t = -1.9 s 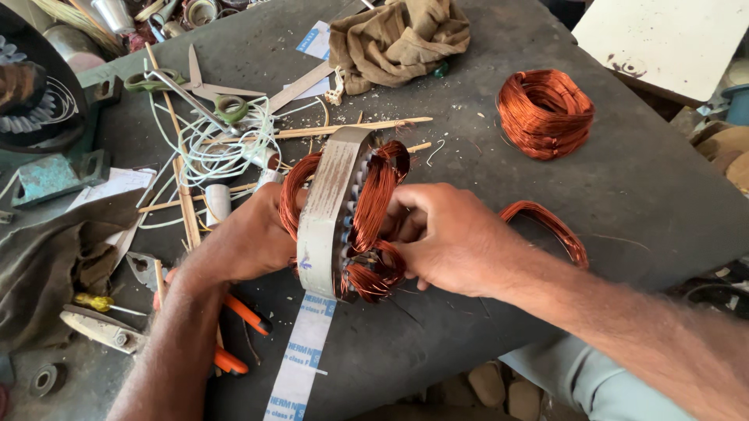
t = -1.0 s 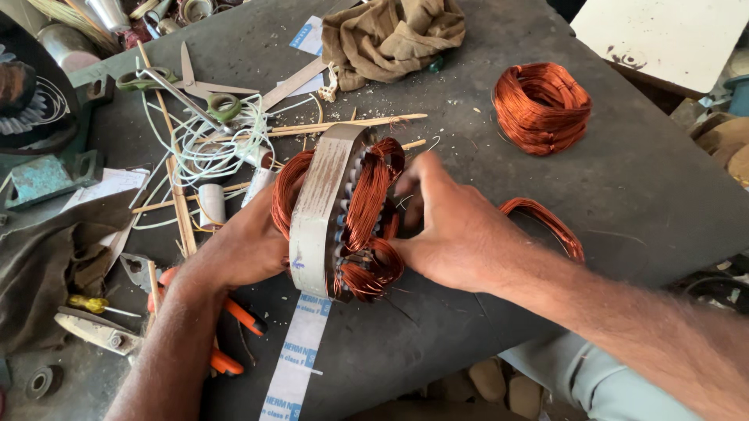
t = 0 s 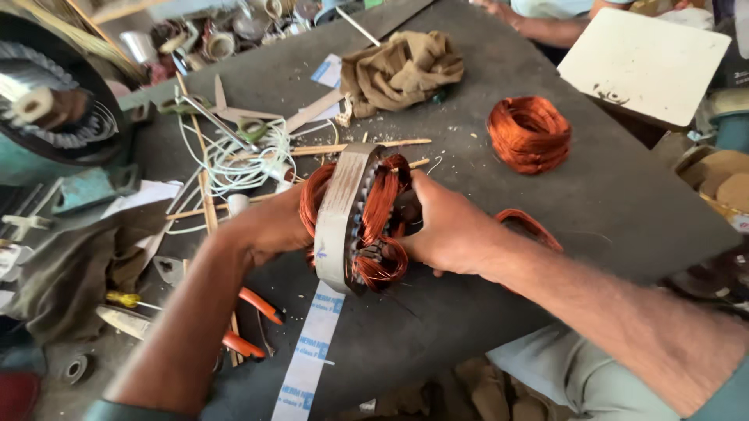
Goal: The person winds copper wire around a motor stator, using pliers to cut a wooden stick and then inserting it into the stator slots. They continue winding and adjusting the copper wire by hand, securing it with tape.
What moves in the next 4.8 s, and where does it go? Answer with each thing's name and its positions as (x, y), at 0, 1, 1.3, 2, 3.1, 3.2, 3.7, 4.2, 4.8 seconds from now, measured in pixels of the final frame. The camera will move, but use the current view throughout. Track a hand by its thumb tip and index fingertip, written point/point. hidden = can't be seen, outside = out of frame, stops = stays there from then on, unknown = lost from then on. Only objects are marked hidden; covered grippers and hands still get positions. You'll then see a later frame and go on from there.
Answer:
motor stator with copper windings: (353, 219) (342, 223) (343, 224) (343, 221) (341, 222) stops
left hand: (350, 240)/(339, 160) (335, 253)/(340, 226) (331, 243)/(339, 217) (341, 251)/(347, 193) (338, 246)/(341, 204) (339, 247)/(340, 202) (334, 242)/(331, 187) (336, 250)/(335, 190) (335, 253)/(332, 190)
right hand: (371, 247)/(393, 180) (378, 258)/(372, 238) (380, 252)/(374, 234) (375, 248)/(368, 225) (384, 251)/(370, 231) (384, 251)/(366, 230) (371, 241)/(362, 212) (364, 252)/(363, 231) (379, 256)/(388, 247)

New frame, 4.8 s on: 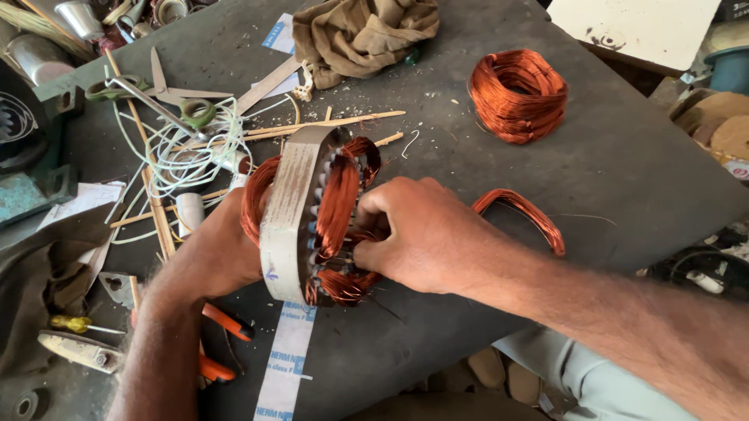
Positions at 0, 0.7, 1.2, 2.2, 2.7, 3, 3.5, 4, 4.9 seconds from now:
left hand: (309, 253)/(303, 179) (310, 252)/(301, 174) (313, 245)/(313, 189) (309, 244)/(305, 186) (315, 242)/(314, 184) (310, 254)/(309, 187) (311, 249)/(305, 179) (309, 238)/(315, 189) (313, 240)/(316, 194)
right hand: (357, 256)/(368, 243) (360, 252)/(358, 237) (349, 254)/(345, 223) (388, 214)/(372, 224) (347, 258)/(361, 238) (355, 260)/(358, 239) (359, 260)/(368, 238) stops

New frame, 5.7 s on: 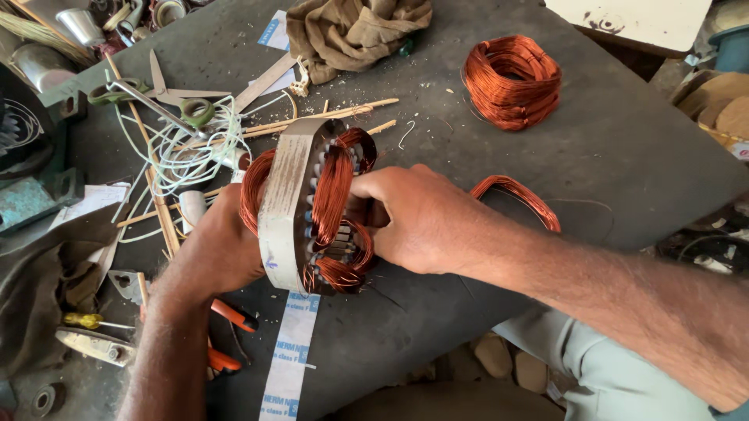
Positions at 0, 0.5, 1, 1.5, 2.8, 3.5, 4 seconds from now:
left hand: (302, 232)/(305, 198) (305, 232)/(307, 183) (309, 220)/(296, 158) (318, 230)/(314, 172) (295, 237)/(290, 179) (317, 239)/(308, 165) (314, 238)/(306, 167)
right hand: (356, 242)/(351, 214) (357, 244)/(364, 213) (350, 248)/(376, 238) (354, 239)/(354, 214) (363, 233)/(348, 204) (356, 194)/(344, 194) (352, 187)/(344, 212)

